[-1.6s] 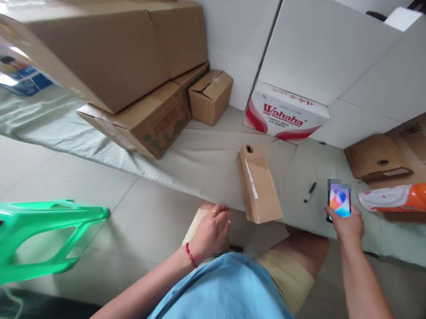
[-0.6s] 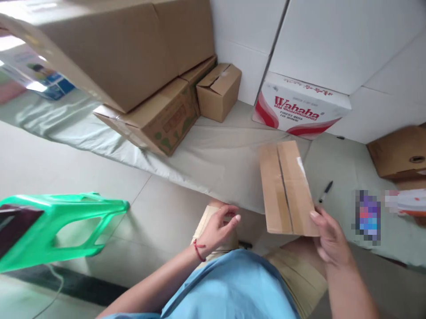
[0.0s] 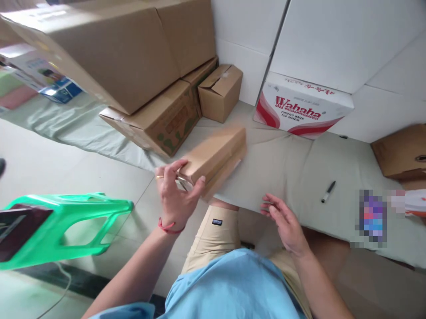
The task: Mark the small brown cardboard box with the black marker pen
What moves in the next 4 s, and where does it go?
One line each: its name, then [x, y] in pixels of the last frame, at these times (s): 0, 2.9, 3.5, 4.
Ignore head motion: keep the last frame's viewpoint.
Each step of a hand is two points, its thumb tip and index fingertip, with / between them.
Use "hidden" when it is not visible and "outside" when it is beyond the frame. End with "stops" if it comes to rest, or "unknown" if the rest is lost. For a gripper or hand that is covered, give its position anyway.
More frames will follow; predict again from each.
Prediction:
long taped cardboard box: [213, 161] [188, 127] stops
small flat brown box with round logo: [403, 153] [304, 198] [287, 201] [301, 218]
left hand: [201, 177]/[185, 161] [211, 167]/[212, 168] stops
right hand: [271, 207]/[266, 198] [318, 214]/[306, 210] [317, 212]/[317, 205] [339, 227]/[335, 213]

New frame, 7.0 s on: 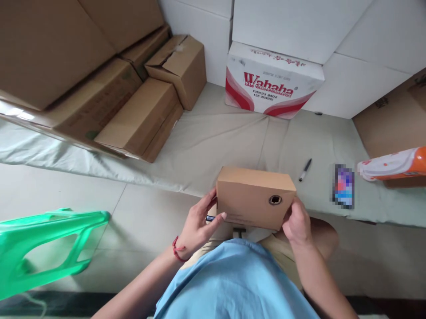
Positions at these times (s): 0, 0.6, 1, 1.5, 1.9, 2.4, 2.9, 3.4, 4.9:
small flat brown box with round logo: [255, 198] [246, 184] stops
black marker pen: [305, 169] [306, 170] [319, 151] [286, 168] [281, 167] [282, 166] [285, 167] [280, 167] [287, 166]
left hand: [223, 209]/[223, 188] [239, 197]/[248, 195] [262, 215]/[266, 188] [261, 214]/[266, 188] [261, 215]/[265, 186] stops
right hand: [290, 191]/[280, 186] [311, 173]/[302, 167] [313, 158]/[316, 160] [268, 165]/[267, 164] [267, 165]/[264, 169] [269, 162]/[266, 165] [270, 163]/[267, 165] [266, 163]/[264, 167] [274, 164]/[272, 166]

